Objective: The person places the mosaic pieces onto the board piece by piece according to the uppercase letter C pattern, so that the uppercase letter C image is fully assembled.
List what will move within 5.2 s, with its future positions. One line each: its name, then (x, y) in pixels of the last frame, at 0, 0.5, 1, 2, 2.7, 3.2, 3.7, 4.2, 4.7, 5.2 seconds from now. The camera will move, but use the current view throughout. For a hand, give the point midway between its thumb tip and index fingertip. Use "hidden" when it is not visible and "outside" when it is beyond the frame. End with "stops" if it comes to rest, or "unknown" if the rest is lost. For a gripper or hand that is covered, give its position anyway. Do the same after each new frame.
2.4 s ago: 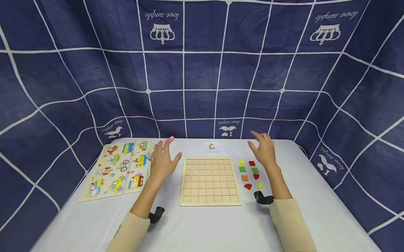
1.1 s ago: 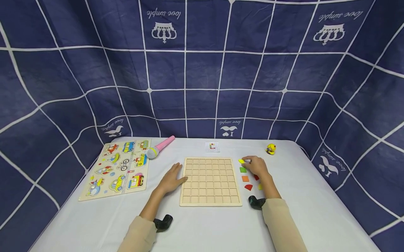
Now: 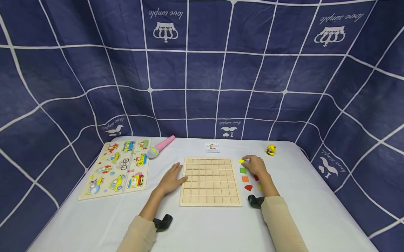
yellow quarter-circle tile: (241, 161) (241, 161) (241, 162) (229, 154) (215, 164) stops
right hand: (242, 163) (241, 164) (240, 164) (228, 156) (213, 167) (213, 168) (219, 164) (247, 158) (253, 165) (255, 165)

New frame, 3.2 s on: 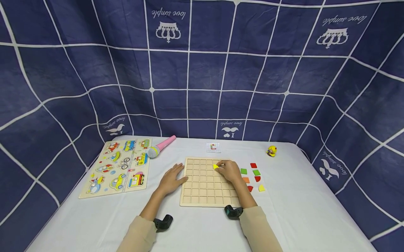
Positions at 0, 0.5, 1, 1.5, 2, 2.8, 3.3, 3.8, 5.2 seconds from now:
red square tile: (253, 165) (253, 165) (253, 165) (253, 165) (253, 164) (247, 158) (214, 159) (210, 166) (210, 167)
right hand: (214, 168) (219, 165) (248, 159) (254, 166) (256, 166) (248, 160) (215, 160) (210, 168) (244, 169)

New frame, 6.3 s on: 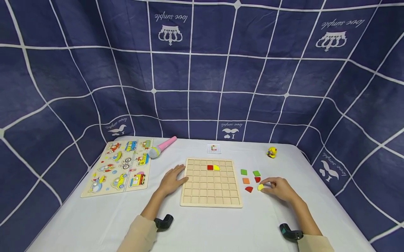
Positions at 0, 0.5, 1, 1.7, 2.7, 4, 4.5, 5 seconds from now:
yellow quarter-circle tile: (260, 187) (245, 173) (218, 162) (204, 167) stops
green square tile: (256, 173) (256, 173) (256, 173) (256, 173) (256, 173) (257, 173) (255, 171) (249, 164)
right hand: (261, 189) (244, 177) (217, 164) (202, 168) (214, 159) (258, 174) (258, 173) (251, 165)

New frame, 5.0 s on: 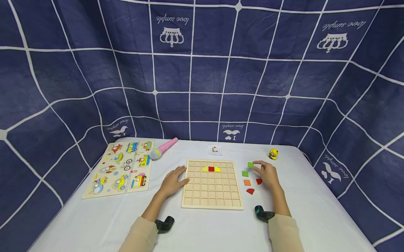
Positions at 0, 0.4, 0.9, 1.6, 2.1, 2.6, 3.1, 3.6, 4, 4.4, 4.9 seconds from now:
green square tile: (251, 165) (227, 161) (209, 169) (205, 173) stops
green square tile: (245, 174) (245, 174) (245, 174) (245, 174) (245, 174) (245, 174) (245, 174) (245, 174) (244, 172) (235, 164) (210, 172)
right hand: (252, 167) (227, 163) (208, 171) (204, 175) (207, 175) (210, 174) (239, 168) (247, 175) (247, 175) (236, 167) (210, 173)

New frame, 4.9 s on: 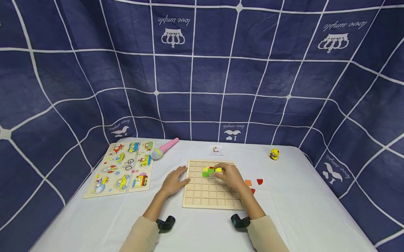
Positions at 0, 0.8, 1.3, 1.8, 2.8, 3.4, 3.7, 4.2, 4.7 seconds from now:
green square tile: (211, 172) (205, 180) stops
right hand: (211, 173) (205, 182) (205, 182) (209, 178) (250, 194) stops

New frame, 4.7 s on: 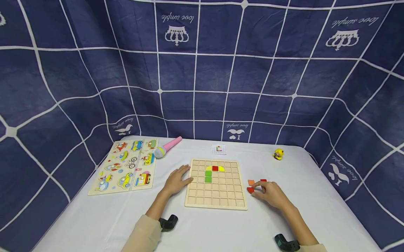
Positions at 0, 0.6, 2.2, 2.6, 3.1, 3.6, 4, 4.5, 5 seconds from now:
red quarter-circle tile: (251, 190) (225, 189) (208, 185) stops
orange square tile: (251, 182) (251, 182) (251, 182) (251, 182) (251, 182) (251, 182) (251, 183) (240, 176) (218, 184)
right hand: (251, 194) (225, 193) (207, 189) (208, 187) (236, 179) (253, 183) (252, 185) (240, 179) (218, 186)

